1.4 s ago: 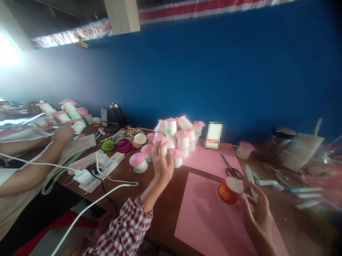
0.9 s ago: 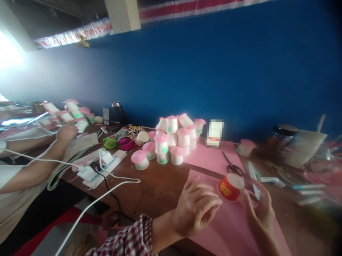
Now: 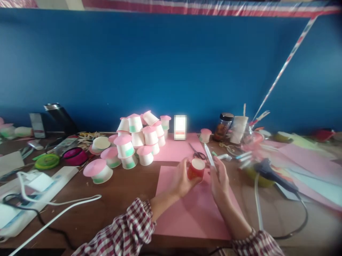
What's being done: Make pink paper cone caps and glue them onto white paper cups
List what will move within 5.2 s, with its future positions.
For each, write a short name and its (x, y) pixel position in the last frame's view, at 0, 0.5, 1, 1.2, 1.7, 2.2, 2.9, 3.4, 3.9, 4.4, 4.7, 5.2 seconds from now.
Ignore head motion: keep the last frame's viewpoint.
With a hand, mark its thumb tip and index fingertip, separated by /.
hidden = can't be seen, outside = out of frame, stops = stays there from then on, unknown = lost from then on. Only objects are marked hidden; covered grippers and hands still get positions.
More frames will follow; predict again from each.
red paper cup with yellow print: (196, 170) (188, 166) (187, 165) (182, 156) (186, 171) (193, 174) (191, 171) stops
white pen with green label: (210, 157) (204, 158) (203, 156) (203, 158) (209, 159) (207, 159) (204, 160) stops
left hand: (201, 179)/(190, 158) (190, 171)/(186, 158) (190, 170)/(186, 158) (186, 161)/(179, 149) (187, 179)/(181, 160) (193, 189)/(189, 172) (201, 207)/(197, 208) (200, 212)/(195, 211) (199, 210)/(195, 210) stops
right hand: (213, 166)/(214, 157) (211, 165)/(207, 160) (209, 165)/(207, 160) (210, 164)/(209, 161) (214, 163)/(212, 159) (195, 174)/(203, 159) stops

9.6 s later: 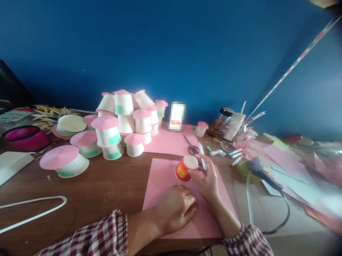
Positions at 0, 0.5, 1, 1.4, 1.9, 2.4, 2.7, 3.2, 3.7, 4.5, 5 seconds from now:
left hand: (197, 208)/(194, 210) (196, 208)/(193, 210) (195, 205)/(193, 209) (195, 204)/(192, 209) (194, 204)/(193, 209) (194, 202)/(193, 208) (193, 203)/(194, 207) stops

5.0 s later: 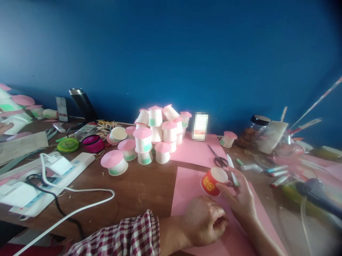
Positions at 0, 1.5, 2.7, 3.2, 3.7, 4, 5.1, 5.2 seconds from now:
left hand: (225, 224)/(223, 224) (218, 204)/(217, 191) (214, 196)/(206, 171) (190, 169)/(186, 157) (196, 176)/(195, 169) (204, 174)/(205, 163) (223, 186)/(215, 170) (223, 186)/(215, 170)

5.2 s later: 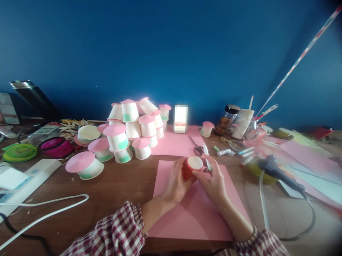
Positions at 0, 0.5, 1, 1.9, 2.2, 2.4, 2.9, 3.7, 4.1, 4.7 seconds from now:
white pen with green label: (207, 158) (207, 158) (207, 158) (207, 157) (206, 157) (206, 156) (206, 157) (209, 157) (219, 156) (220, 150)
right hand: (195, 170)/(203, 156) (195, 170)/(203, 156) (195, 170)/(203, 156) (195, 171)/(203, 156) (196, 171)/(203, 156) (196, 171)/(202, 156) (196, 171)/(203, 156) (198, 170)/(204, 155) (234, 161)/(226, 151) (238, 159)/(218, 152)

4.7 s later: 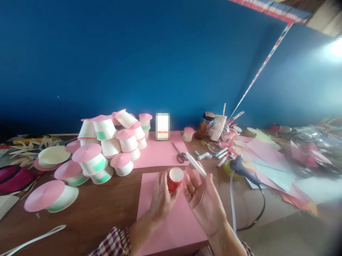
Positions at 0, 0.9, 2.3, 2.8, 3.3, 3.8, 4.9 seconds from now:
white pen with green label: (196, 165) (184, 181) (205, 168) (217, 170) (210, 160) (178, 157) (179, 160)
left hand: (178, 183)/(172, 171) (181, 185)/(182, 190) (177, 195)/(183, 212) (184, 215)/(189, 224) (188, 210)/(192, 208) (139, 171)/(136, 163) (138, 177)/(135, 169)
right hand: (210, 172)/(194, 167) (201, 190)/(186, 175) (216, 177)/(202, 167) (227, 177)/(215, 172) (220, 162)/(218, 164) (173, 183)/(172, 161) (173, 180)/(172, 165)

